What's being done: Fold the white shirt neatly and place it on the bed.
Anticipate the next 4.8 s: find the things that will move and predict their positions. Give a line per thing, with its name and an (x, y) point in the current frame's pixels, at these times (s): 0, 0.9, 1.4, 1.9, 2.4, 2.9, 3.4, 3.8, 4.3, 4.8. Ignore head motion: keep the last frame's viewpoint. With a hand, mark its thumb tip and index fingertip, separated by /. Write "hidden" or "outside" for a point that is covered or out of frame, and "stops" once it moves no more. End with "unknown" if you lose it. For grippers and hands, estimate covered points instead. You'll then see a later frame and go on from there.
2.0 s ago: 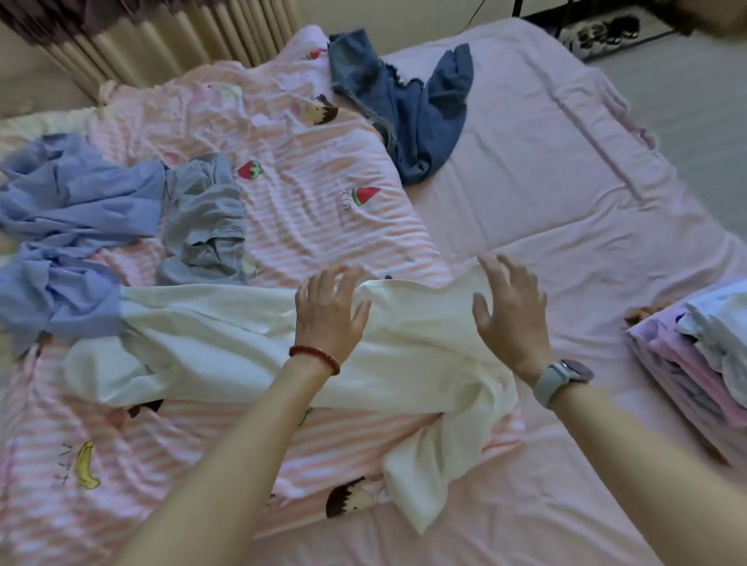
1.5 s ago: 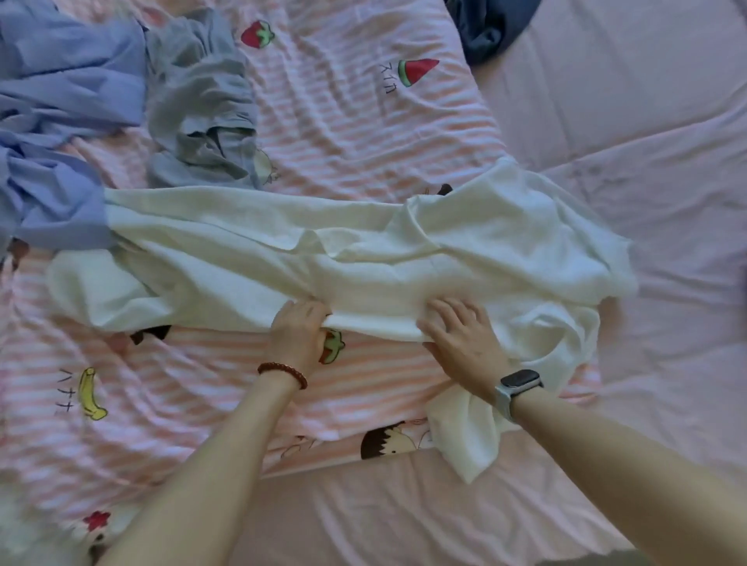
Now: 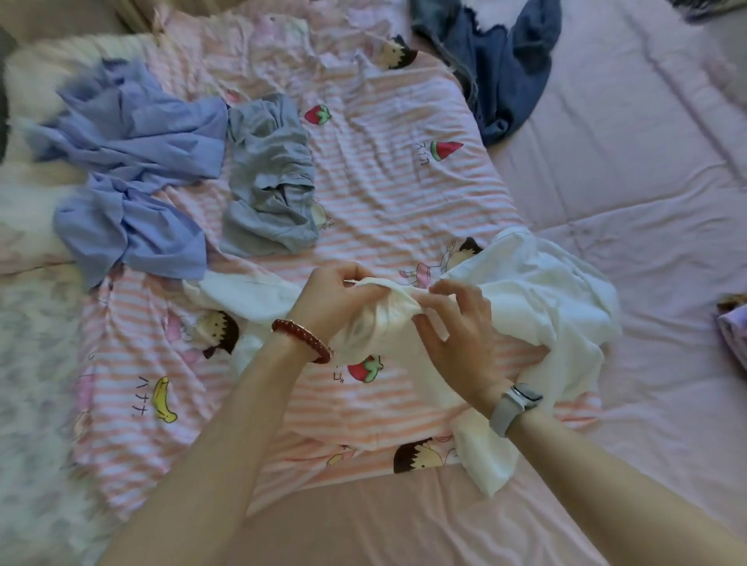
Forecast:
white long-sleeved shirt: (455, 321) (546, 356) (619, 429) (614, 349) (667, 286) (533, 391) outside hidden hidden hidden
left hand: (385, 285)/(384, 286) (596, 166)/(529, 169) outside outside unknown
right hand: (416, 309)/(420, 291) (595, 69)/(589, 88) (624, 71)/(602, 110) outside unknown

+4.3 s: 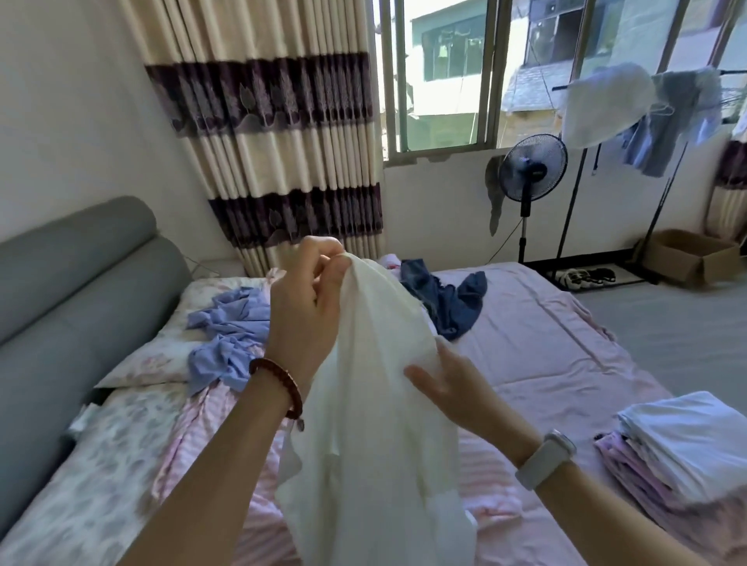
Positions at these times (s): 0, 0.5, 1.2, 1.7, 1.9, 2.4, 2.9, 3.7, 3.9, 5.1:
white long-sleeved shirt: (376, 426) (364, 509) (360, 519) (345, 425) (342, 406) (349, 450) (356, 448) (353, 441) (361, 434) (391, 433)
left hand: (344, 252)/(347, 260) (266, 352)/(268, 359) (287, 395)/(280, 407) (301, 339)/(303, 342) (305, 324)/(306, 328) (325, 432)/(317, 434) (343, 473)/(342, 469) (381, 467)/(379, 467) (414, 429)/(412, 414) (382, 366)/(382, 371)
right hand: (404, 367)/(408, 354) (458, 404)/(450, 379) (431, 413)/(425, 421) (380, 340)/(380, 348) (375, 325)/(372, 331) (403, 430)/(409, 427) (419, 457)/(418, 461) (437, 459)/(436, 465) (479, 415)/(477, 417) (434, 420)/(433, 415)

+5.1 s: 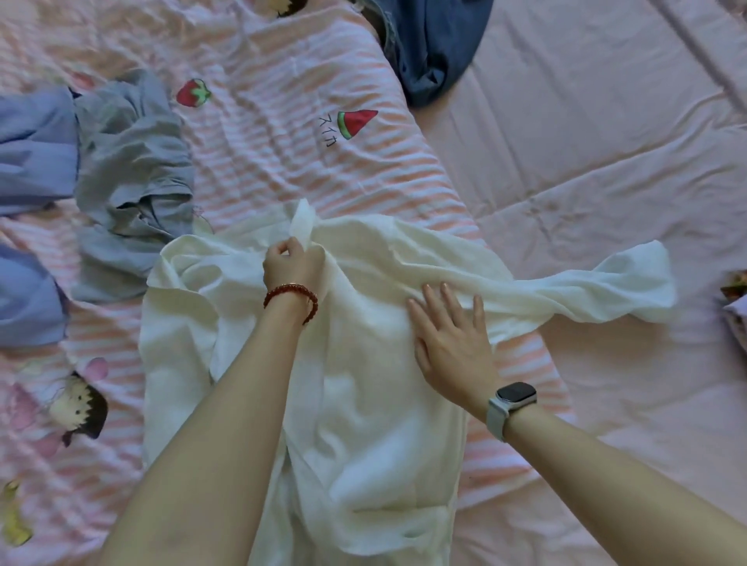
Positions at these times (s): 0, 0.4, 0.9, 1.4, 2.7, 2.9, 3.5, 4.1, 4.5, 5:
white long-sleeved shirt: (338, 385) (317, 413) (301, 407) (263, 443) (286, 426) (303, 417) (308, 435) (312, 459) (310, 489) (333, 442)
left hand: (290, 237)/(295, 239) (288, 349)/(279, 332) (217, 541)/(179, 543) outside (122, 555)/(110, 547) outside outside outside outside outside
right hand: (423, 338)/(418, 310) (361, 432)/(356, 399) outside/(324, 540) (178, 528)/(198, 494) (358, 477)/(371, 464) (367, 517)/(380, 502) (424, 562)/(411, 565) (440, 547)/(445, 529) outside outside

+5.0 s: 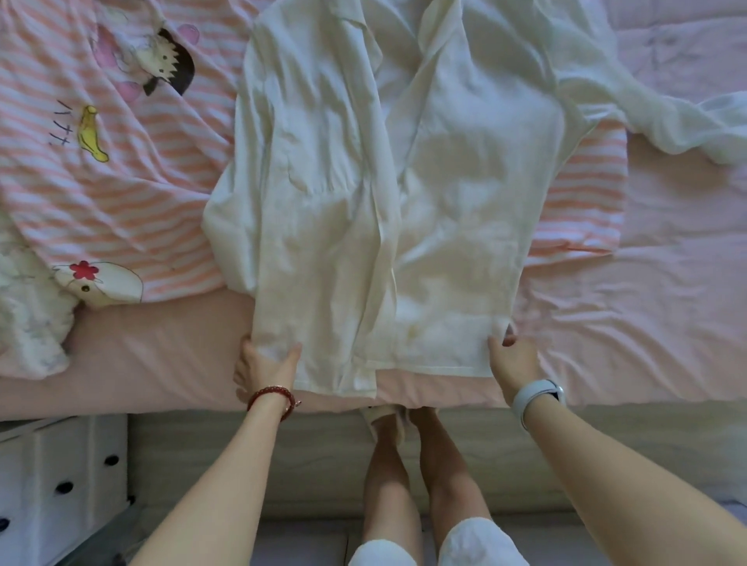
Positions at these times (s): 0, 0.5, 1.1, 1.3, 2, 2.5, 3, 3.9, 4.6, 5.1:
white long-sleeved shirt: (397, 187) (421, 180) (418, 182) (414, 175) (439, 112) (515, 57) (487, 63) (534, 43) (543, 45) (562, 36)
left hand: (294, 345)/(254, 343) (305, 375)/(269, 349) (386, 319)/(386, 325) (373, 326)/(378, 313) (627, 97)/(629, 67) (629, 85)/(621, 66) (581, 105)/(590, 98) (684, 52)/(711, 41) (722, 44)/(682, 6) (683, 40)/(704, 22)
right hand: (492, 335)/(492, 349) (555, 367)/(581, 337) (446, 316)/(440, 311) (455, 323)/(447, 300) (711, 126)/(704, 131) outside (721, 44)/(718, 31) outside/(734, 82) outside/(737, 50) outside

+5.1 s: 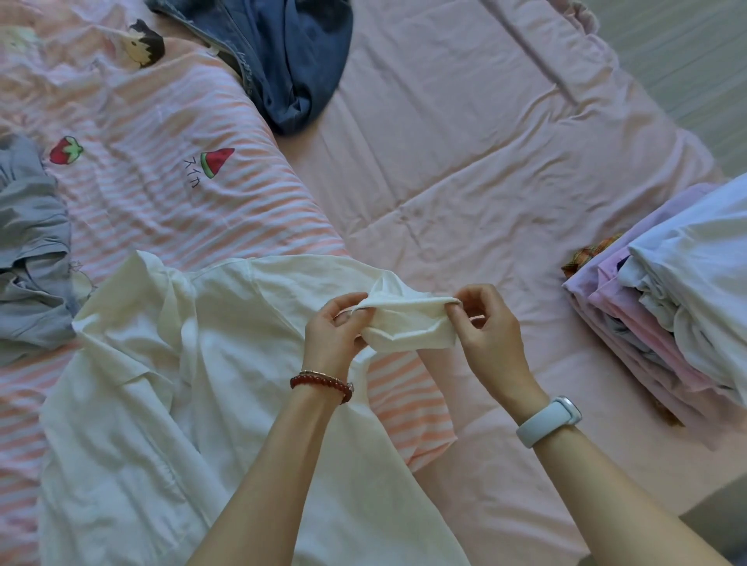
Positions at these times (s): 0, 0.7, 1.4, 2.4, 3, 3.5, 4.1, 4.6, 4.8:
white long-sleeved shirt: (228, 414) (225, 423) (230, 451) (199, 505) (247, 465) (101, 556) outside (116, 555) (132, 540)
left hand: (368, 306)/(371, 296) (391, 303)/(392, 299) (264, 343)/(281, 344) (62, 467)/(58, 456) outside outside outside outside outside/(34, 561)
right hand: (447, 302)/(448, 301) (454, 304)/(441, 299) (390, 330)/(373, 311) (262, 411)/(266, 377) outside/(105, 547) outside outside outside (58, 564)/(59, 552)

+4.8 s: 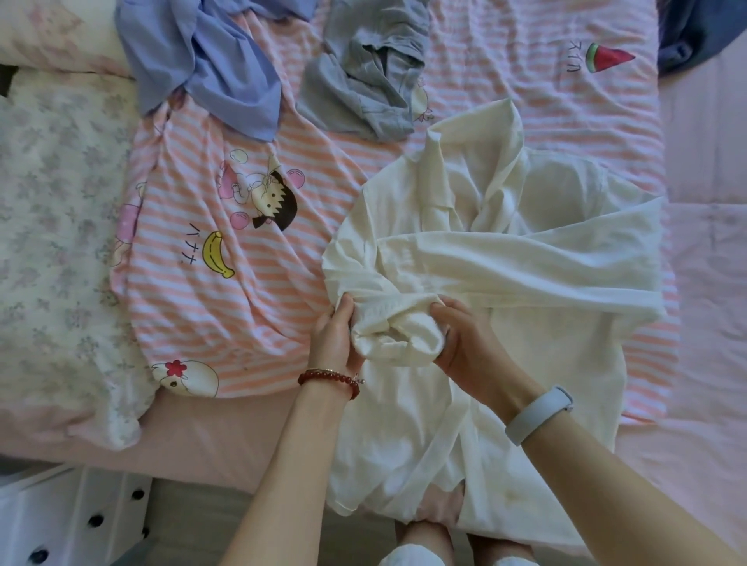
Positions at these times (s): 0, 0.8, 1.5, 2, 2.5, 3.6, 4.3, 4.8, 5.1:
white long-sleeved shirt: (479, 327) (485, 325) (510, 307) (498, 297) (498, 295) (503, 271) (494, 363) (486, 380) (485, 378)
left hand: (353, 293)/(369, 294) (360, 283)/(354, 296) (401, 230)/(351, 232) (406, 257)/(397, 266) (424, 228)/(400, 165) (455, 147)/(435, 149) (433, 326)/(440, 332) (421, 273)/(422, 243) (385, 251)/(380, 257)
right hand: (423, 308)/(406, 299) (490, 302)/(498, 286) (652, 263)/(654, 228) (597, 239)/(592, 248) (577, 221)/(596, 170) (514, 145)/(525, 159) (518, 367)/(511, 339) (571, 284)/(571, 252) (570, 275)/(577, 267)

